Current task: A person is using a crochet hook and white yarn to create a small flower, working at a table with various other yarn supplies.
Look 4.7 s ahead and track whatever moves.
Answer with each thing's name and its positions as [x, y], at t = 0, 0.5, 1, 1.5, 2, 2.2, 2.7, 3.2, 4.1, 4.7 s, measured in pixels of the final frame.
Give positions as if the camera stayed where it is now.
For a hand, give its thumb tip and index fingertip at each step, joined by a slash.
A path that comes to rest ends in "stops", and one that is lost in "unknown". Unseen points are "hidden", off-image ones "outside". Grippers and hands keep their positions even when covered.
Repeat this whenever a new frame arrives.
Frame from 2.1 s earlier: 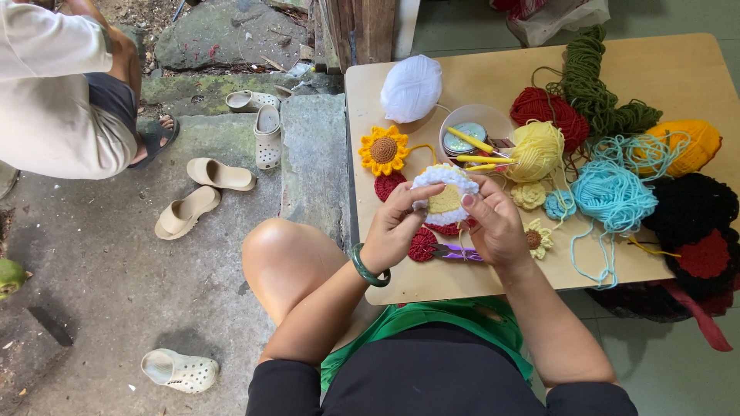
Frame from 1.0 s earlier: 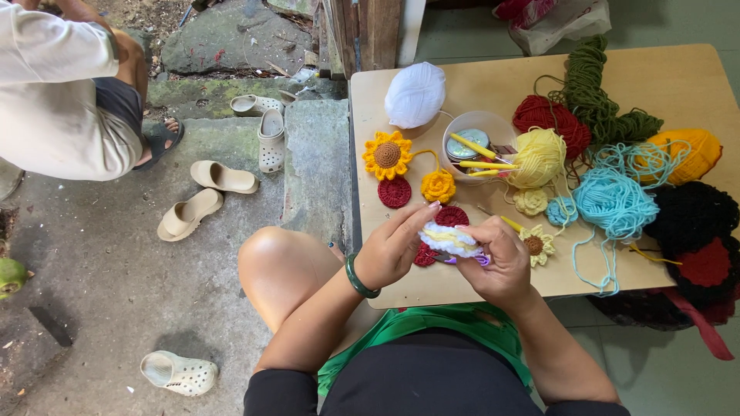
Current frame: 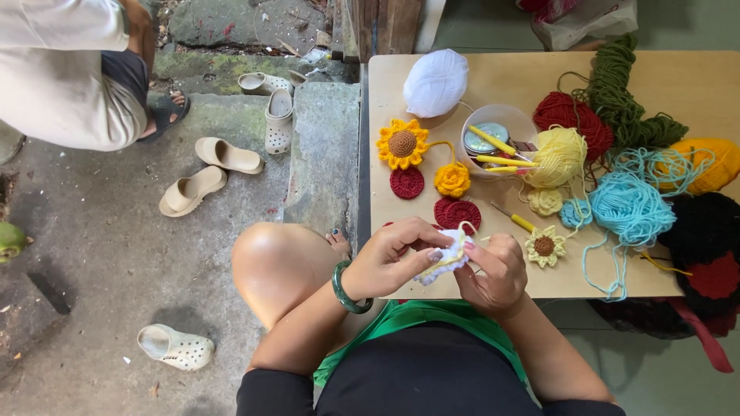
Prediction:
white and yellow crochet flower: [445, 255] [447, 254] [441, 257] [440, 271] [446, 275] [445, 277] [439, 276] [437, 245] [427, 214] [450, 243]
left hand: [438, 250]/[450, 238] [435, 257]/[445, 235] [427, 261]/[448, 233] [423, 275]/[446, 254] [412, 269]/[450, 271] [410, 271]/[448, 273] [435, 294]/[447, 269] [437, 238]/[434, 216] [414, 190]/[416, 190] [432, 250]/[439, 252]
right hand: [452, 255]/[465, 246] [449, 255]/[463, 260] [446, 271]/[466, 262] [445, 278]/[459, 276] [457, 283]/[463, 288] [452, 284]/[463, 288] [451, 279]/[457, 262] [443, 257]/[446, 238] [433, 226]/[431, 216] [449, 253]/[453, 232]

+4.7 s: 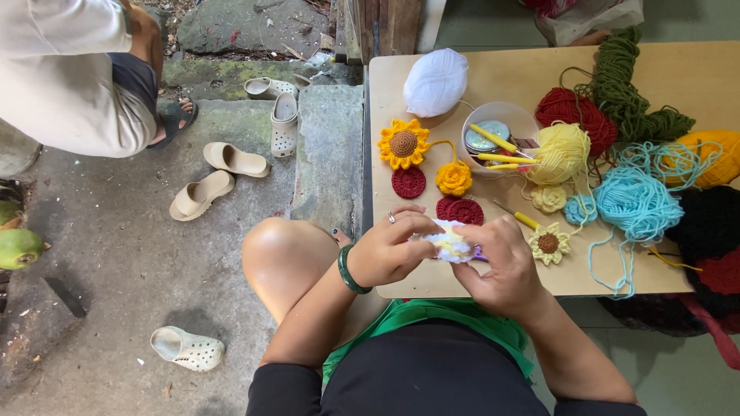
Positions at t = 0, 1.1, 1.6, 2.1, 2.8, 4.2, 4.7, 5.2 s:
white and yellow crochet flower: [450, 242] [444, 241] [449, 249] [454, 261] [463, 263] [454, 244] [437, 220] [421, 205]
metal yarn needle: hidden hidden hidden hidden [468, 308] hidden [481, 244] [474, 255]
left hand: [433, 249]/[439, 251] [431, 252]/[435, 254] [433, 256]/[436, 253] [437, 266]/[443, 261] [441, 271]/[447, 267] [443, 255]/[444, 254] [429, 234]/[434, 233] [415, 227]/[418, 221]
right hand: [450, 252]/[452, 230] [544, 248]/[541, 246] [455, 259]/[461, 247] [455, 273]/[458, 275] [462, 284]/[468, 290] [457, 262]/[470, 237] [483, 263]/[485, 241] [486, 261]/[480, 250]

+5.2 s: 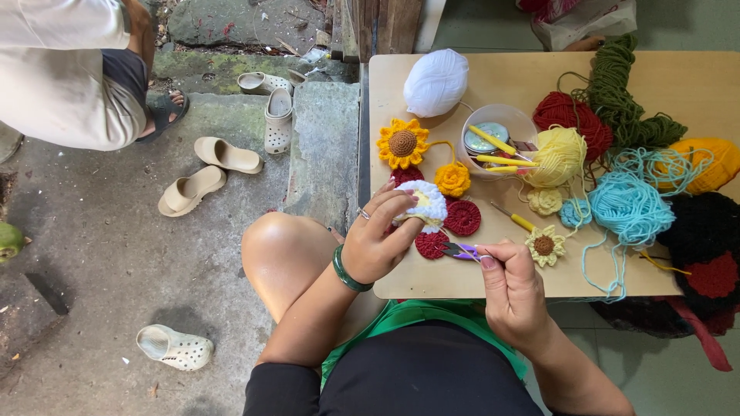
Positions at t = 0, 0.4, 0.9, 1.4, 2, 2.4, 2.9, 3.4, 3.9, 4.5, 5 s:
white and yellow crochet flower: [423, 205] [429, 204] [428, 208] [431, 209] [433, 211] [437, 213] [441, 214] [439, 229] [445, 237] [443, 223] [430, 207]
metal yarn needle: [474, 255] [457, 251] [440, 235] [442, 236] [444, 232] [449, 232] [456, 227] [452, 231] hidden hidden hidden
left hand: [416, 227]/[419, 221] [406, 217]/[420, 213] [403, 215]/[421, 215] [416, 218]/[428, 220] [419, 221]/[431, 222] [418, 223]/[437, 221] [420, 223]/[442, 224] [420, 227]/[442, 231] [413, 235]/[446, 240] [422, 232]/[441, 228] [423, 223]/[432, 221]
right hand: [487, 262]/[481, 251] [474, 258]/[464, 250] [448, 242]/[440, 234] [451, 246]/[445, 238] [452, 240]/[446, 237] [454, 236]/[450, 236] [452, 229]/[477, 209] [451, 230]/[451, 227] [565, 195]/[573, 198] [595, 294]/[606, 284] [485, 227]/[517, 254]

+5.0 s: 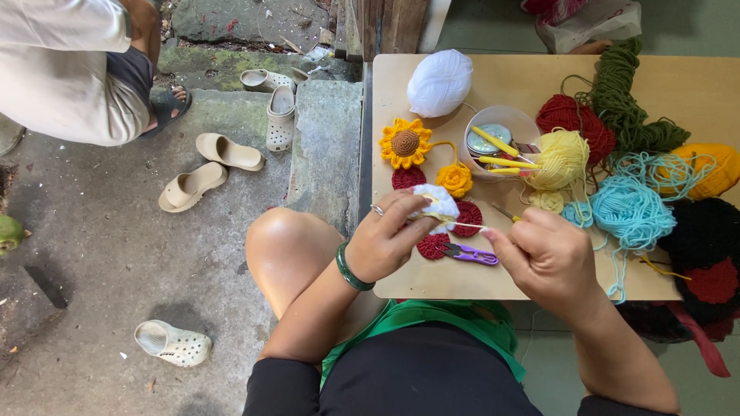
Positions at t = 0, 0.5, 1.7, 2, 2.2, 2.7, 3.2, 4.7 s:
white and yellow crochet flower: [435, 208] [442, 208] [445, 208] [443, 210] [442, 210] [443, 227] [447, 221] [444, 227]
left hand: [428, 224]/[436, 222] [423, 215]/[435, 216] [424, 220]/[441, 223] [421, 221]/[439, 221] [420, 222]/[440, 221] [440, 235]/[444, 220] [422, 226]/[434, 227] [425, 220]/[440, 223]
right hand: [490, 229]/[521, 256] [493, 240]/[513, 204] [472, 235]/[460, 229] [471, 234]/[462, 228] [469, 234]/[463, 228] [475, 234]/[472, 229] [485, 243]/[478, 239] [473, 237]/[465, 225]

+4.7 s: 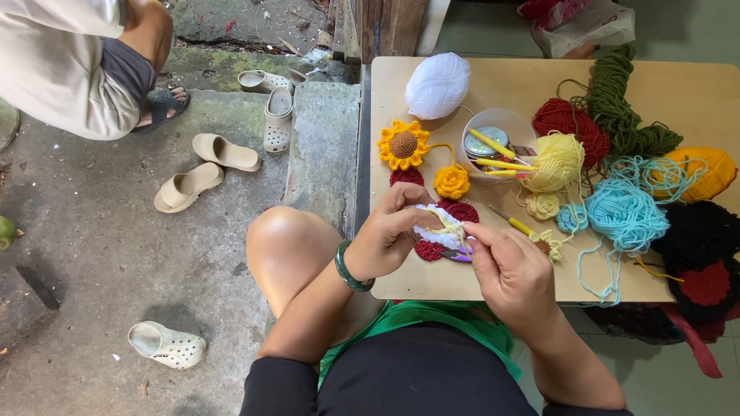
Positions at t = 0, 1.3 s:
metal yarn needle: [458, 224] [457, 244]
left hand: [424, 221]/[438, 224] [431, 236]/[443, 237]
right hand: [472, 237]/[463, 225] [472, 245]/[464, 243]

